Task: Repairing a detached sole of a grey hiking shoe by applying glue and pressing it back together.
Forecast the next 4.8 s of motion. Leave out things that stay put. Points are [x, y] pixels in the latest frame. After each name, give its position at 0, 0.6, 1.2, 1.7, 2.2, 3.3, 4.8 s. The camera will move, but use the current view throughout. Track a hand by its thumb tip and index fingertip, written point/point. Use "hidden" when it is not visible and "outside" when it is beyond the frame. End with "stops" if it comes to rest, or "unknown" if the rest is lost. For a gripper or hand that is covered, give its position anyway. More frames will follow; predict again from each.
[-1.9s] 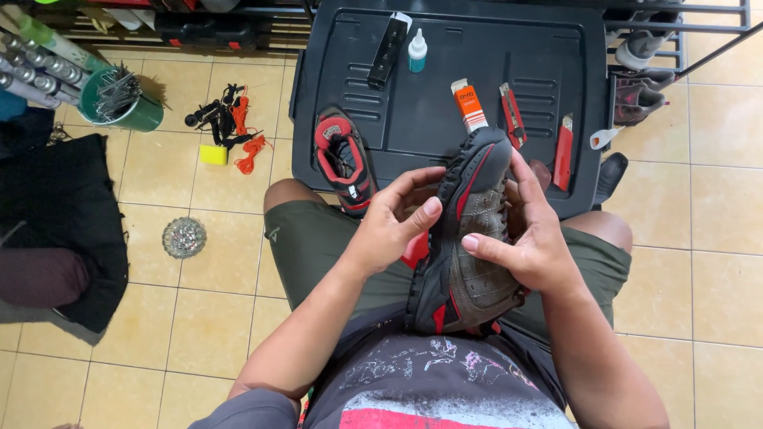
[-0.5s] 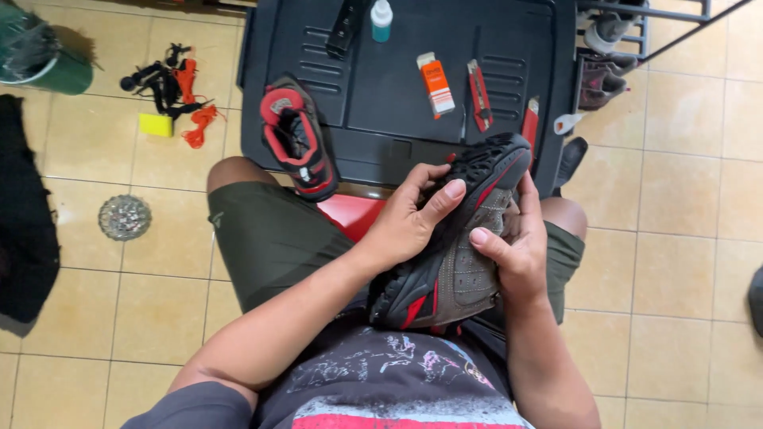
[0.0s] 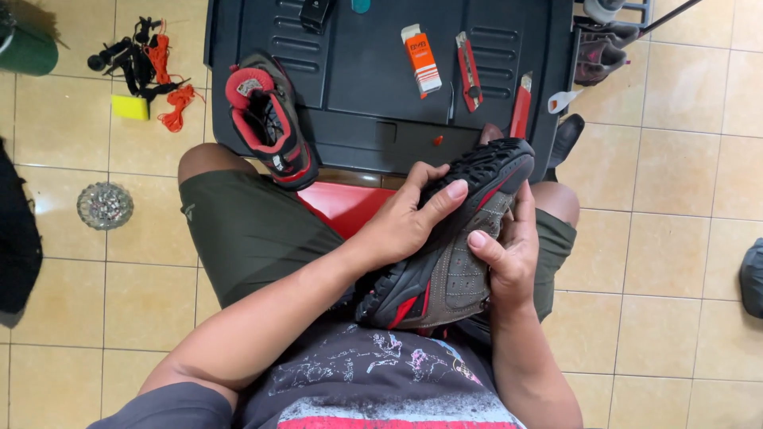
grey hiking shoe with red trim: [447, 242] [453, 233] [395, 215] [451, 229] [514, 316] [515, 371] [509, 377]
small white glue bottle: [561, 101] [561, 101] [561, 101] [601, 101] outside outside outside
left hand: [466, 186]/[453, 170] [470, 168]/[465, 160] [424, 149]/[421, 151] [500, 166]/[486, 160] [604, 277]/[581, 273] [643, 372]/[563, 341] [638, 386]/[553, 347]
right hand: [475, 231]/[519, 167] [491, 225]/[534, 160] [551, 110]/[602, 89] [582, 104]/[591, 112] [753, 324]/outside outside/[727, 407] [688, 422]/[699, 395]

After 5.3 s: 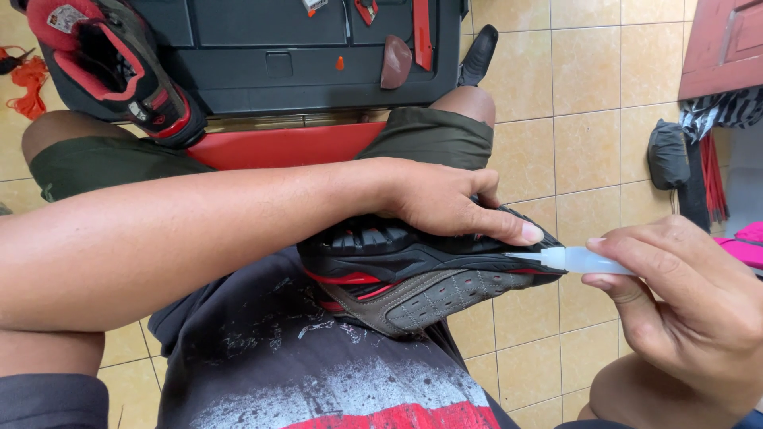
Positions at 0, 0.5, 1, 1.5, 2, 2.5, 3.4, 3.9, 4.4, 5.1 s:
grey hiking shoe with red trim: [423, 272] [423, 273] [419, 273] [420, 273] [419, 275] [422, 271] [420, 261] [414, 248] [379, 223] [307, 172]
small white glue bottle: [582, 260] [579, 261] [551, 259] [583, 264] [591, 269] [610, 272] [644, 262] [655, 213] [602, 57] [458, 9]
left hand: [537, 236]/[482, 227] [534, 238]/[484, 231] [530, 239]/[478, 225] [534, 238]/[461, 241] [533, 241]/[458, 240] [535, 235]/[467, 245] [519, 197]/[481, 202] [506, 204]/[472, 183] [440, 157]/[427, 154] [319, 92]/[326, 96]
right hand: [592, 268]/[602, 240] [592, 271]/[599, 242] [561, 270]/[566, 244] [594, 274]/[606, 248] [600, 274]/[612, 252] [617, 283]/[629, 255] [643, 268]/[654, 244] [660, 228]/[655, 199] [579, 79]/[604, 52] [448, 17]/[466, 17]

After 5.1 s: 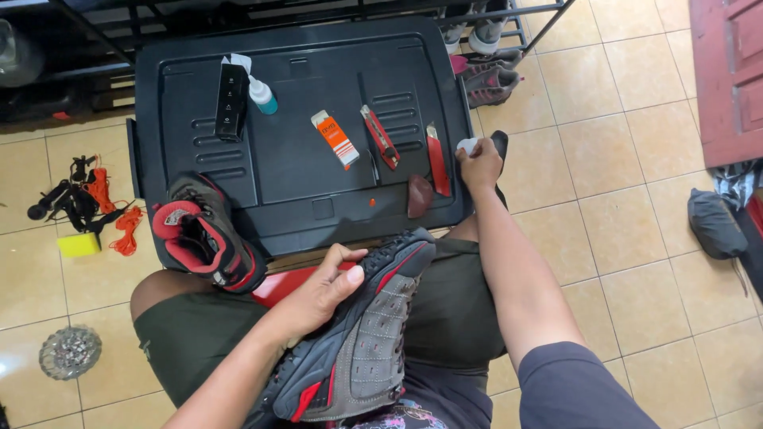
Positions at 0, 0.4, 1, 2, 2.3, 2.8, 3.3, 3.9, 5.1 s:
grey hiking shoe with red trim: [352, 331] [349, 342] [321, 427] outside outside outside outside [323, 428] [321, 421]
left hand: [359, 268]/[363, 258] [370, 281]/[375, 261] [364, 329]/[371, 318] [351, 424]/[330, 349] [356, 424]/[332, 359] outside/[327, 375] [346, 428]/[327, 361] [344, 421]/[329, 355] [359, 399]/[346, 346]
right hand: [459, 153]/[475, 152] [493, 178]/[513, 165] [374, 412]/[358, 354] [355, 418]/[345, 375] outside/[339, 388] [352, 428]/[339, 387] [347, 423]/[333, 383] [363, 414]/[350, 372] [363, 406]/[346, 361]

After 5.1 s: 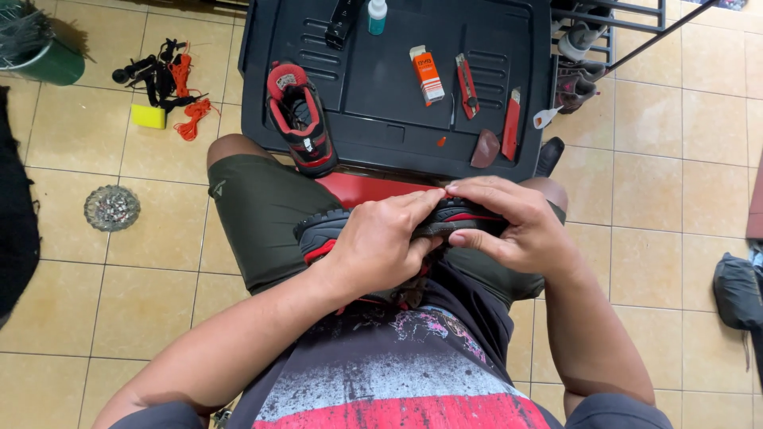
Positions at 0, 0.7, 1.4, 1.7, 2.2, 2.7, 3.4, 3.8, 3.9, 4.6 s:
grey hiking shoe with red trim: [405, 244] [405, 244] [402, 246] [402, 247] [398, 252] [398, 254] stops
left hand: [440, 240]/[444, 191] [436, 239]/[439, 189] [435, 244]/[437, 177] [441, 249]/[447, 184] [431, 250]/[440, 198] stops
right hand: [449, 237]/[450, 191] [445, 230]/[448, 194] [438, 230]/[443, 193] [441, 227]/[446, 191] [434, 236]/[439, 199] [433, 239]/[439, 201] stops

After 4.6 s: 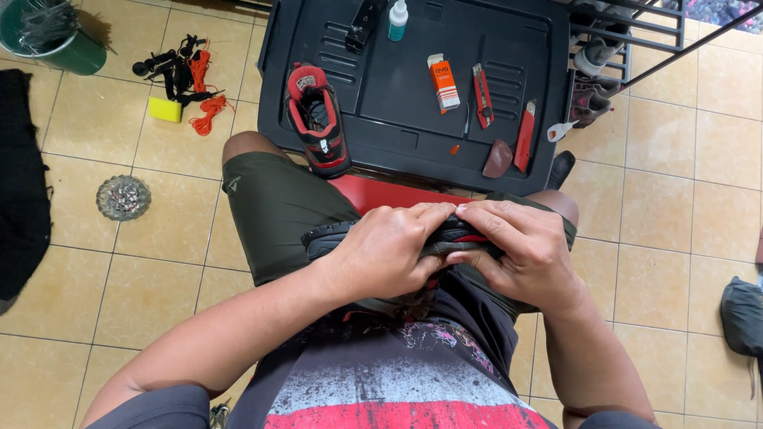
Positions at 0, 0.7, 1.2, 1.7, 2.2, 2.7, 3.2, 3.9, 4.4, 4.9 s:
grey hiking shoe with red trim: [408, 262] [408, 261] [408, 261] [408, 261] [408, 261] [407, 261] [409, 258] [420, 245] [435, 236] [428, 236]
left hand: [447, 262]/[453, 208] [446, 259]/[453, 207] [447, 259]/[453, 207] [445, 258]/[452, 208] [445, 259]/[451, 209] [447, 259]/[452, 210] [446, 260]/[453, 199] [374, 234]/[354, 185] [399, 218]/[372, 162] [389, 216]/[363, 168]
right hand: [444, 251]/[454, 211] [447, 251]/[456, 210] [445, 250]/[455, 210] [445, 252]/[454, 212] [444, 251]/[453, 212] [443, 251]/[453, 212] [445, 248]/[454, 206] [479, 246]/[493, 199] [535, 224]/[498, 206] [504, 210]/[484, 205]

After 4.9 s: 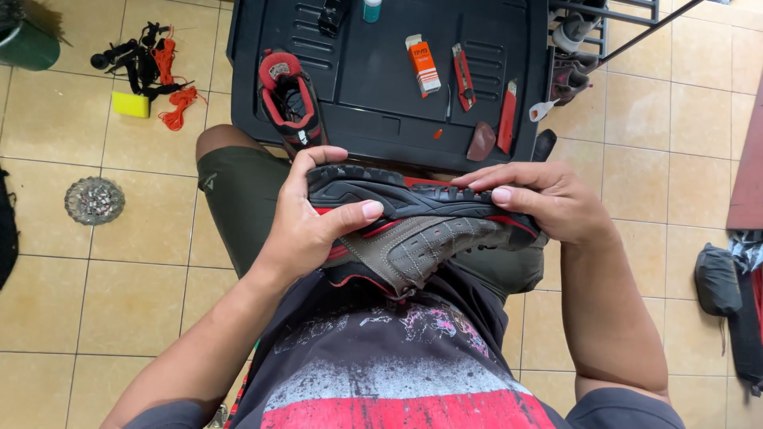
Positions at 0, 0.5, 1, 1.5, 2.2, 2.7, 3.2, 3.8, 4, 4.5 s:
grey hiking shoe with red trim: [417, 226] [427, 238] [431, 277] [432, 280] [433, 269] [431, 280] [435, 269] [419, 252] [413, 251] [408, 246]
left hand: [377, 209]/[346, 159] [379, 217]/[356, 148] [389, 241]/[389, 133] [399, 248]/[398, 138] [420, 246]/[406, 151] [423, 264]/[417, 130] [408, 239]/[405, 131] [361, 233]/[345, 164] [352, 234]/[337, 166] [339, 219]/[327, 169]
right hand: [493, 195]/[472, 191] [521, 208]/[485, 207] [433, 209]/[405, 178] [431, 215]/[400, 185] [437, 199]/[421, 195] [439, 232]/[430, 207] [484, 210]/[447, 168] [524, 240]/[489, 222] [514, 229]/[482, 214] [518, 265]/[491, 203]

